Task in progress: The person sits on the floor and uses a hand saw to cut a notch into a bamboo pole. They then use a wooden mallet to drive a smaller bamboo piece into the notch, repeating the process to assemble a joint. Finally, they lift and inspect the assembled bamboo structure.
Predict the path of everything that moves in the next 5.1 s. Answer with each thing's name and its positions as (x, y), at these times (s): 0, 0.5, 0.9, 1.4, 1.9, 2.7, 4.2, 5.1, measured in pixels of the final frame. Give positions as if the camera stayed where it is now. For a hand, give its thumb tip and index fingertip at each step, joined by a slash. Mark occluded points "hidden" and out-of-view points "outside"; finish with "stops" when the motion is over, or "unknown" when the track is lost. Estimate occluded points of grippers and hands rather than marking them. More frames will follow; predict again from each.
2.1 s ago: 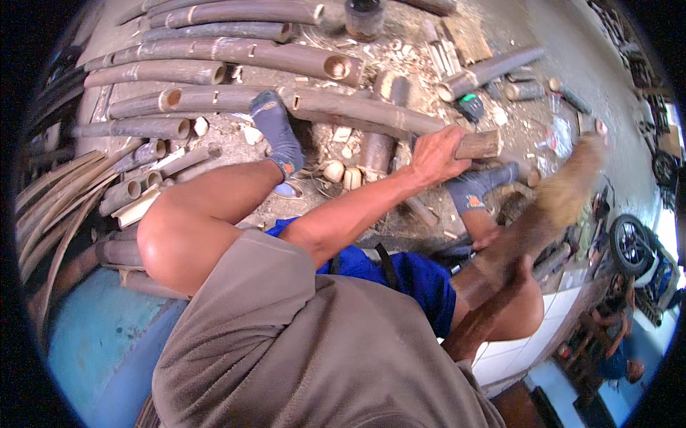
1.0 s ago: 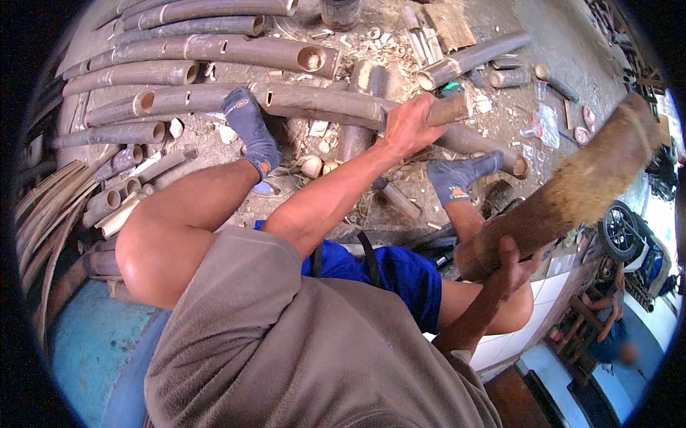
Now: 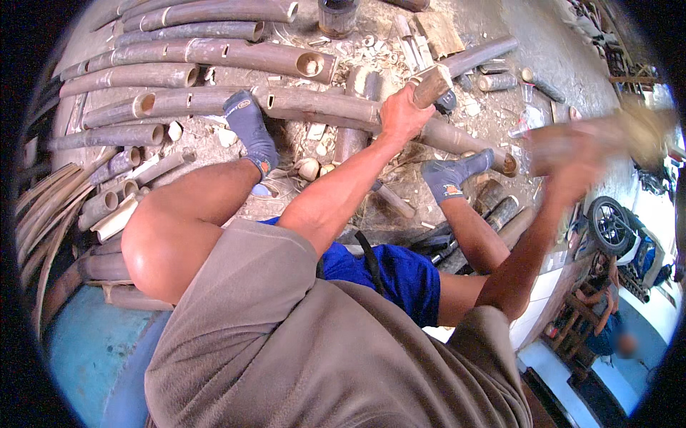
frayed bamboo mallet: (609, 137) (461, 117) (526, 162) (506, 167) (478, 161) (467, 159) (379, 55) (540, 170)
wooden-handled chisel: (423, 93) (410, 90) (414, 99) (361, 79) (344, 80) (342, 80) (350, 86) (436, 118)
left hand: (432, 108)/(416, 96) (420, 104)/(404, 93) (416, 105)/(404, 94) (387, 83)/(375, 75) (365, 74)/(358, 77) (362, 74)/(355, 78) (372, 79)/(367, 77) (443, 133)/(431, 110)
right hand: (583, 130)/(589, 132) (462, 160)/(484, 138) (487, 205)/(514, 188) (462, 206)/(496, 190) (447, 202)/(478, 183) (438, 202)/(471, 181) (417, 85)/(429, 48) (500, 205)/(528, 190)

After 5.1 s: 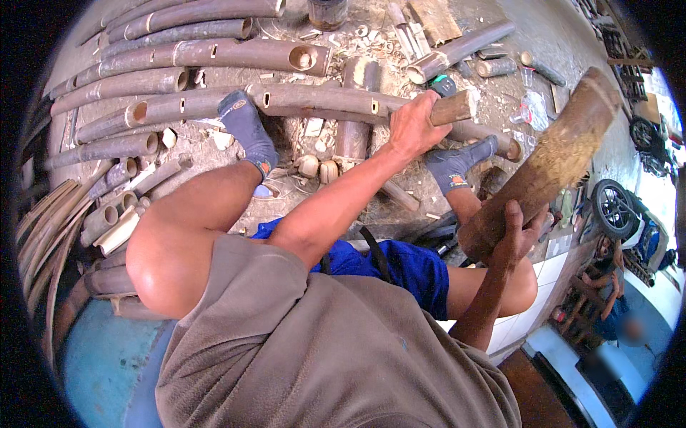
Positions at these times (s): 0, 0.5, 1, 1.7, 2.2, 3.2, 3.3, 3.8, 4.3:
frayed bamboo mallet: (549, 166) (523, 137) (583, 108) (488, 67) (522, 122) (525, 128) (534, 130) (496, 81) (492, 91)
wooden-handled chisel: (442, 111) (432, 101) (408, 73) (426, 77) (366, 49) (376, 60) (380, 62) (382, 57) (374, 59)
left hand: (449, 127)/(436, 103) (441, 115)/(427, 94) (424, 81)/(410, 68) (426, 85)/(407, 71) (391, 57)/(381, 56) (397, 71)/(387, 72) (396, 72)/(387, 73) (397, 70)/(388, 74) (389, 73)/(383, 77)
right hand: (509, 202)/(537, 186) (496, 188)/(522, 166) (526, 143)/(571, 125) (490, 96)/(514, 64) (486, 151)/(522, 117) (482, 148)/(516, 119) (487, 139)/(525, 108) (455, 85)/(476, 43) (448, 69)/(458, 35)

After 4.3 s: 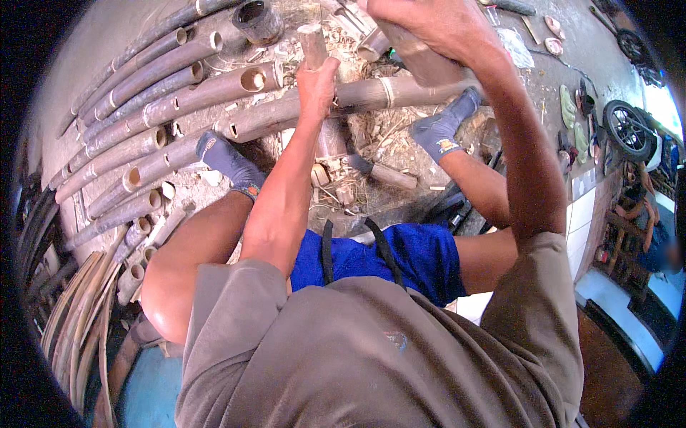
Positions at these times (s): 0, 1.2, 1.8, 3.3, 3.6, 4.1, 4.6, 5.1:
frayed bamboo mallet: (413, 45) (392, 113) (345, 218) stops
wooden-handled chisel: (315, 59) (274, 83) (427, 137) (348, 130) (337, 146) (377, 186) (374, 191) (376, 177)
long notched bamboo pole: (270, 116) (270, 116) (270, 116) (276, 117) (272, 120) (261, 122) (240, 136) (184, 156)
left hand: (335, 66)/(332, 72) (294, 65)/(291, 67) (421, 145)/(436, 101) (300, 134)/(298, 97) (298, 133)/(296, 97) (277, 136)/(277, 96) (313, 134)/(313, 89) (372, 138)/(364, 107)
right hand: (370, 42)/(373, 2) (405, 164)/(424, 110) (433, 110)/(405, 99) (339, 137)/(345, 131) (325, 135)/(329, 133) (364, 183)/(375, 173) (365, 195)/(371, 170) (365, 189)/(369, 157)

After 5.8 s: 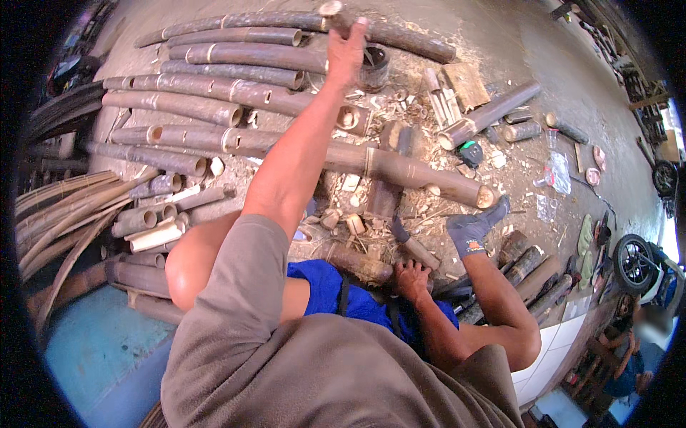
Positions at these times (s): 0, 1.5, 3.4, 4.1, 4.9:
frayed bamboo mallet: (370, 267) (538, 237) (501, 214) (537, 234) (533, 237)
wooden-handled chisel: (348, 32) (467, 183) (455, 173) (459, 171) (465, 198)
left hand: (365, 24)/(352, 28) (470, 194)/(468, 166) (464, 173)/(453, 156) (457, 182)/(449, 163) (466, 198)/(459, 172)
right hand: (399, 275)/(400, 266) (497, 290)/(495, 262) (474, 252)/(491, 241) (546, 256)/(553, 244) (479, 268)/(499, 251)

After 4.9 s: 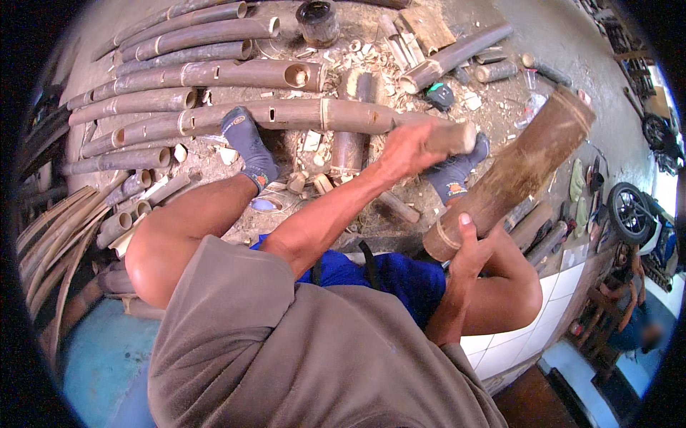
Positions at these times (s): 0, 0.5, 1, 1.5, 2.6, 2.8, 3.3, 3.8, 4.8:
frayed bamboo mallet: (517, 174) (468, 165) (461, 161) (352, 45) (389, 58) (473, 113) (511, 162) (498, 146) (464, 50)
wooden-handled chisel: (437, 140) (334, 83) (339, 83) (349, 84) (365, 89) (315, 72) (433, 114) (427, 108) (415, 83)
left hand: (438, 140)/(427, 113) (351, 76)/(347, 80) (358, 79)/(352, 82) (368, 78)/(362, 78) (369, 82)/(364, 76) (331, 65)/(334, 65) (442, 128)/(427, 107) (437, 121)/(421, 99) (426, 95)/(404, 79)
right hand: (460, 215)/(481, 196) (435, 209)/(456, 192) (430, 205)/(455, 185) (412, 92)/(427, 29) (425, 134)/(446, 79) (453, 170)/(489, 129) (485, 211)/(511, 189) (478, 204)/(507, 182) (488, 99)/(527, 72)

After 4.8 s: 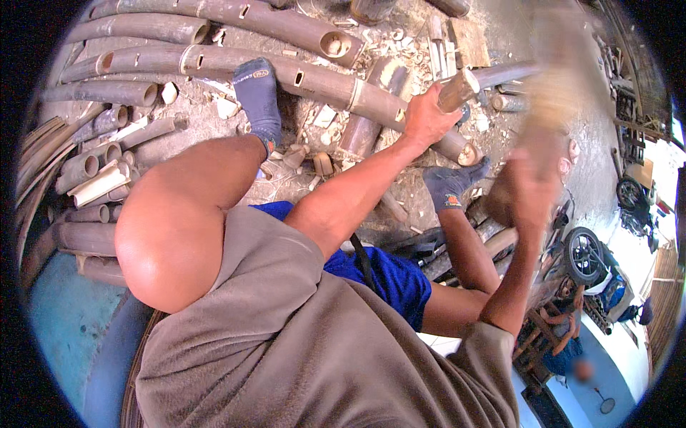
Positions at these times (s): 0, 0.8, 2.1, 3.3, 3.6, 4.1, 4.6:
frayed bamboo mallet: (544, 118) (533, 149) (363, 236) stops
wooden-handled chisel: (450, 96) (419, 67) (437, 151) (358, 163) (336, 182) (332, 168) (348, 128)
long notched bamboo pole: (305, 81) (305, 81) (305, 81) (312, 80) (301, 71) (335, 80) (335, 80)
left hand: (457, 111)/(440, 88) (434, 81)/(421, 73) (413, 151)/(431, 109) (314, 103)/(338, 66) (286, 93)/(304, 57) (450, 88)/(464, 53) outside
right hand: (527, 149)/(560, 136) (514, 166)/(537, 146) (461, 147)/(454, 134) (369, 139)/(362, 144) (321, 186)/(331, 178) (333, 175)/(334, 170) (339, 134)/(344, 133)

